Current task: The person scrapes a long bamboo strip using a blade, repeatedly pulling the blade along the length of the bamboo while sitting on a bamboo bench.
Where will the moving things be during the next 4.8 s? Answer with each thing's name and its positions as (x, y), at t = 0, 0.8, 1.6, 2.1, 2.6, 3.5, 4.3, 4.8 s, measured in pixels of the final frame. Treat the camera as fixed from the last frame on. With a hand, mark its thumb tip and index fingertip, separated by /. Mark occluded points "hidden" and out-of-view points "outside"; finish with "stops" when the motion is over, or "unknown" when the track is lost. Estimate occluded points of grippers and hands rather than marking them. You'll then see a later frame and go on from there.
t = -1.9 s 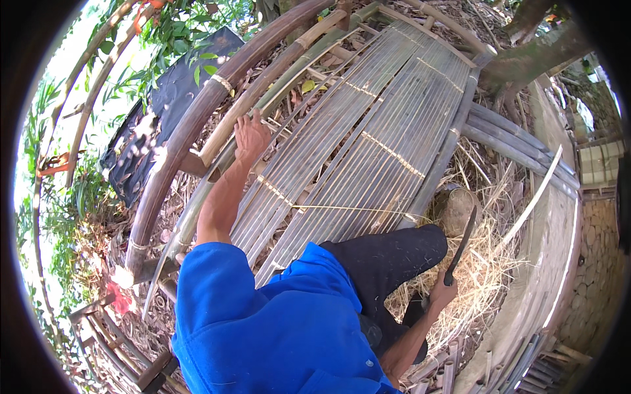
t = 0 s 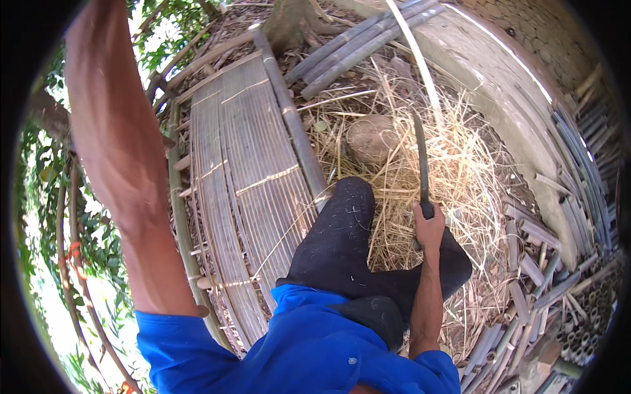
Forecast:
long knife with black handle: (423, 169) (416, 167) (354, 108) (329, 97) (336, 109) (364, 128) (349, 161) (343, 165)
long bamboo strip: hidden (228, 65) (306, 141) (302, 151) (316, 144) (312, 108) (310, 126) (308, 142)
right hand: (416, 207)/(422, 207) (409, 204)/(417, 205) (371, 175)/(389, 158) (358, 164)/(375, 150) (351, 164)/(363, 156) (366, 143)/(375, 141) (363, 205)/(380, 198) (358, 207)/(375, 199)

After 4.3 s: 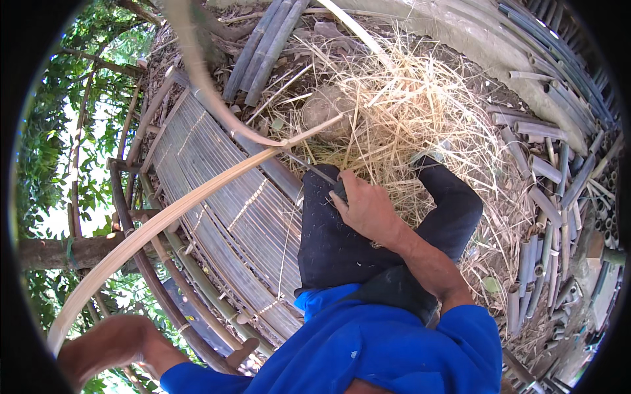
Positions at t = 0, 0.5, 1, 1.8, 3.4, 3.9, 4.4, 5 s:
long knife with black handle: (299, 161) (289, 173) (232, 204) (355, 137) (342, 130) (336, 128) (330, 126) (350, 125)
long bamboo strip: (229, 155) (230, 184) (254, 170) (286, 122) hidden hidden hidden (258, 129)
right hand: (334, 195)/(347, 180) (324, 206)/(338, 189) (318, 201)/(325, 182) (361, 151)/(367, 147) (345, 141)/(355, 138) (346, 144)/(353, 140) (340, 142)/(349, 137) (359, 151)/(366, 146)

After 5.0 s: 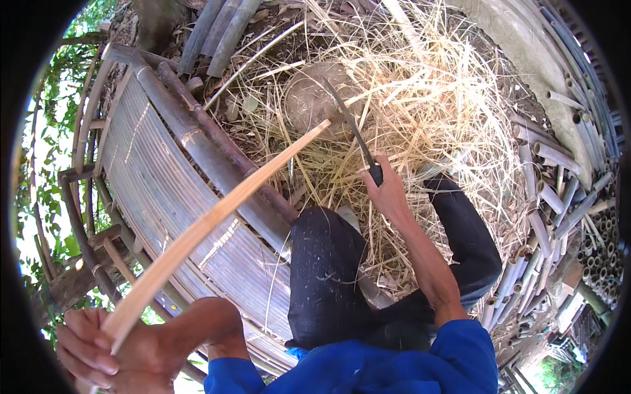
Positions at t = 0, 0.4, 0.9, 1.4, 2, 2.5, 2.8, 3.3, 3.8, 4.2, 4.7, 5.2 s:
long knife with black handle: (355, 131) (339, 174) (203, 307) (264, 249) (318, 175) (342, 146) (256, 277) (267, 265) (235, 256) (321, 157) (283, 212) (315, 154)
long bamboo strip: (207, 225) (174, 342) outside (230, 370) (212, 315) (194, 312) (230, 355) (231, 364) (229, 323) (218, 290) (209, 314) (217, 291)
right hand: (365, 173)/(374, 165) (355, 222)/(365, 216) (300, 336)/(302, 330) (307, 297)/(312, 292) (339, 205)/(344, 200) (357, 186)/(364, 178) (309, 299)/(325, 297) (311, 298)/(321, 298) (313, 264)/(317, 260) (345, 181)/(349, 179) (322, 238)/(326, 229) (336, 183)/(339, 179)

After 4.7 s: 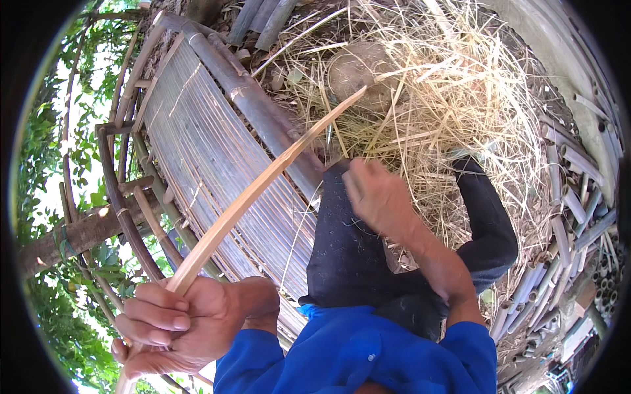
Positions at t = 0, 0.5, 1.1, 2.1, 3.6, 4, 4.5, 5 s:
long knife with black handle: (320, 153) (353, 116) (262, 192) (347, 119) (478, 93) (498, 98) (375, 172) (518, 61)
long bamboo strip: (239, 207) (251, 193) (242, 217) (251, 191) outside (323, 69) (405, 150) (384, 181)
left hand: (133, 379)/(125, 345) (129, 377)/(126, 346) outside/(148, 367) (135, 386)/(134, 348) outside (326, 147)/(328, 126) (367, 241)/(370, 217) (318, 284)/(320, 267)
right hand: (354, 181)/(358, 173) (370, 145)/(374, 140) (335, 218)/(345, 212) (379, 148)/(382, 145) (474, 141)/(482, 149) (497, 166)/(494, 171) (425, 219)/(456, 202) (520, 125)/(525, 137)

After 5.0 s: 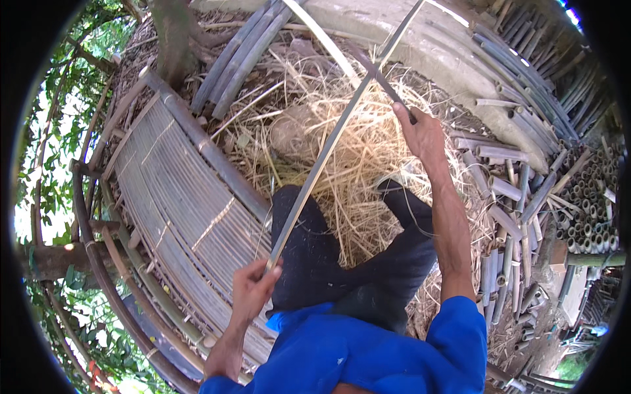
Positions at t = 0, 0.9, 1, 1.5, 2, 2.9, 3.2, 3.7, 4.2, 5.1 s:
long knife with black handle: (383, 82) (399, 82) (344, 133) (398, 94) (282, 233) (389, 126) (329, 143) (310, 186) (316, 181) (296, 201)
long bamboo strip: (314, 175) (307, 197) (309, 191) (316, 199) (299, 203) (334, 216) (314, 182) (303, 193) stops
left hand: (279, 266)/(279, 256) (277, 271)/(283, 262) (285, 261)/(290, 254) (288, 287)/(285, 272) (300, 241)/(302, 224) (294, 300)/(300, 282) (310, 219)/(312, 208) (294, 235)/(296, 227) (285, 259)/(286, 251) (300, 236)/(297, 219)
right hand: (389, 114)/(407, 129) (399, 118)/(407, 137) (365, 158)/(380, 166) (401, 117)/(409, 130) (315, 237)/(338, 228) (371, 144)/(367, 153) (344, 172)/(350, 180) (337, 194)/(355, 198) (340, 190)/(357, 195) (328, 214)/(341, 211)

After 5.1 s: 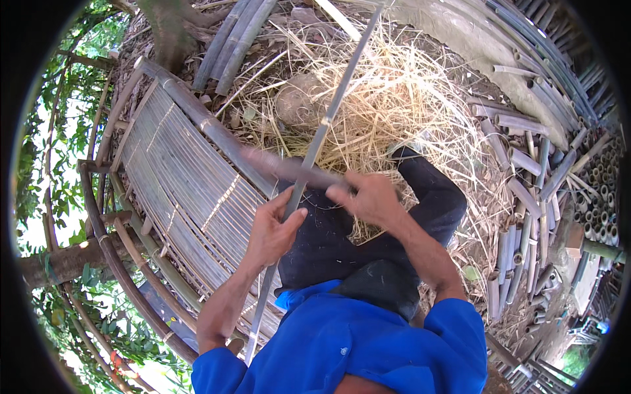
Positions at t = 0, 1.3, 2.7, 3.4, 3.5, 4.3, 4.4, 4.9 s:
long knife with black handle: (301, 173) (428, 69) (420, 72) (316, 163) (327, 146) (298, 205) (315, 161) (400, 69)
long bamboo strip: (308, 165) (333, 192) (338, 200) (311, 177) (315, 177) (305, 181) (304, 181) (319, 181)
left hand: (304, 212)/(302, 193) (283, 290)/(289, 277) (286, 309)/(296, 300) (295, 239)/(302, 227) (294, 242)/(301, 229) (298, 235)/(297, 214) (296, 238)/(296, 217) (276, 270)/(278, 256)
right hand: (335, 187)/(351, 182) (430, 84)/(436, 105) (422, 91)/(436, 107) (351, 167)/(366, 165) (352, 165)/(367, 163) (331, 214)/(346, 199) (341, 183)/(358, 179) (412, 97)/(417, 119)

